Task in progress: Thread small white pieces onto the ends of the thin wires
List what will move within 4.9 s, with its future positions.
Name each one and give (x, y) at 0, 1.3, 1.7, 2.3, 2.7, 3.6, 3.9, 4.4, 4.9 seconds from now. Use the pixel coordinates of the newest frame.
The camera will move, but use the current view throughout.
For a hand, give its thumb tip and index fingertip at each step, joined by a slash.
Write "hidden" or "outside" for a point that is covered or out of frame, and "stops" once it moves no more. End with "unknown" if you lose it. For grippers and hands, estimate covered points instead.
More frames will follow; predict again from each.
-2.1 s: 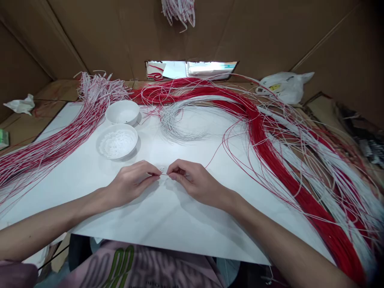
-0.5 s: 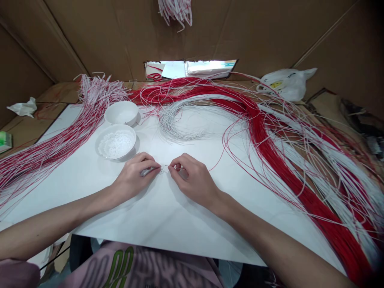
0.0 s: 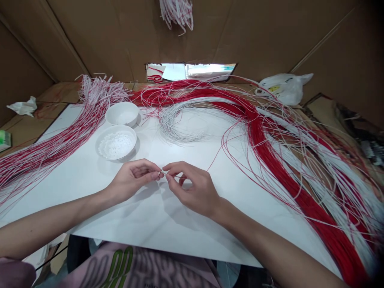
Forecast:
small white piece: hidden hidden hidden hidden hidden hidden (163, 169) (161, 174) (161, 176)
right hand: (172, 176)/(169, 178) (170, 182)/(166, 185) (170, 183)/(166, 187) (168, 179)/(162, 182) (170, 177)/(166, 178) (176, 165)/(172, 167) (173, 167)/(172, 170) (169, 179)/(165, 182) (170, 180)/(165, 183)

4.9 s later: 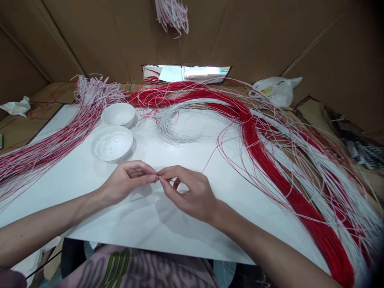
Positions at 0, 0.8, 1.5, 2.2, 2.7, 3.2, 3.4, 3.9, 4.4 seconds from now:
left hand: (154, 178)/(154, 174) (155, 181)/(154, 177) (154, 177)/(156, 177) (154, 166)/(158, 165) (151, 170)/(157, 170) (152, 174)/(159, 174) (150, 178)/(155, 179) (151, 177)/(155, 178) (153, 180)/(153, 176)
right hand: (165, 180)/(161, 183) (164, 183)/(160, 187) (164, 179)/(157, 179) (168, 167)/(167, 171) (161, 177)/(157, 178) (165, 171)/(160, 169) (164, 170)/(161, 171) (164, 172)/(162, 175) (164, 182)/(158, 184)

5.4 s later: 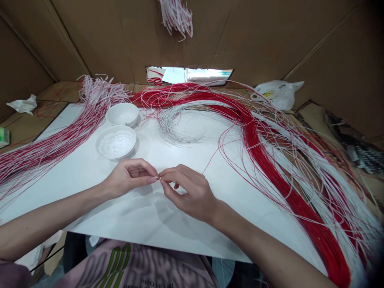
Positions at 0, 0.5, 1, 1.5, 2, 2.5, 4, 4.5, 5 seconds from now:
left hand: (156, 180)/(153, 176) (156, 182)/(155, 178) (156, 182)/(155, 178) (156, 184)/(156, 179) (156, 183)/(156, 179) (154, 177)/(158, 177) (157, 169)/(158, 168) (156, 174)/(158, 171) (156, 176)/(156, 171)
right hand: (166, 181)/(161, 184) (165, 182)/(160, 186) (165, 182)/(161, 186) (165, 182)/(160, 187) (165, 180)/(158, 183) (163, 178)/(159, 178) (168, 173)/(164, 175) (169, 176)/(162, 178) (169, 177)/(163, 182)

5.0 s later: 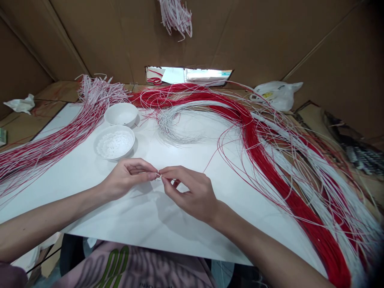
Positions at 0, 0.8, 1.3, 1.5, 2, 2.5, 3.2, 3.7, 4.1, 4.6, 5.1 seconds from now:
left hand: (155, 177)/(154, 172) (154, 180)/(155, 175) (154, 180)/(155, 176) (153, 180)/(154, 176) (154, 181)/(154, 176) (156, 176)/(157, 177) (154, 174)/(156, 176) (155, 180)/(158, 179) (155, 176)/(156, 176) stops
right hand: (168, 178)/(161, 183) (166, 180)/(161, 185) (165, 181)/(159, 185) (164, 182)/(159, 186) (164, 184)/(158, 186) (164, 177)/(159, 177) (161, 178)/(159, 177) (167, 171)/(167, 175) (165, 176)/(163, 177) (164, 181)/(161, 186) (163, 182)/(161, 187)

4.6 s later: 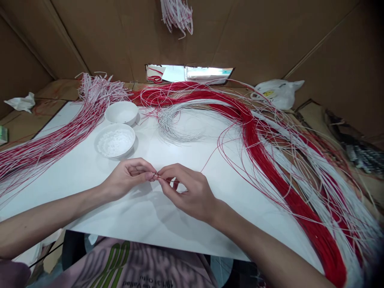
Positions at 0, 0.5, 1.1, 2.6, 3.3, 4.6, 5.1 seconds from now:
left hand: (153, 175)/(154, 173) (154, 177)/(155, 174) (153, 178)/(156, 176) (153, 177)/(158, 161) (156, 173)/(161, 168) (155, 176)/(155, 172) (155, 177)/(157, 174)
right hand: (164, 179)/(161, 184) (163, 180)/(161, 184) (163, 179)/(160, 183) (163, 177)/(159, 178) (172, 166)/(169, 170) (166, 177)/(162, 180) (166, 178)/(161, 182)

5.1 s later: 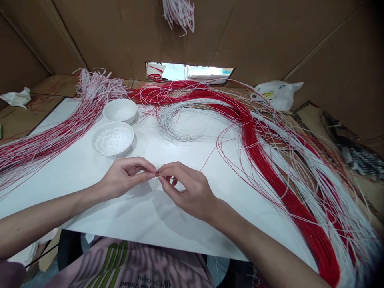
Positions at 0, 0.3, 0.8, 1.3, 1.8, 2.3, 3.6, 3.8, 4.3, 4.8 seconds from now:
right hand: (165, 177)/(160, 181) (164, 177)/(159, 182) (164, 178)/(159, 183) (162, 176)/(158, 175) (168, 173)/(163, 173) (162, 174)/(160, 174) (166, 175)/(162, 178) (166, 176)/(161, 179) (166, 176)/(162, 181) (164, 178)/(160, 182)

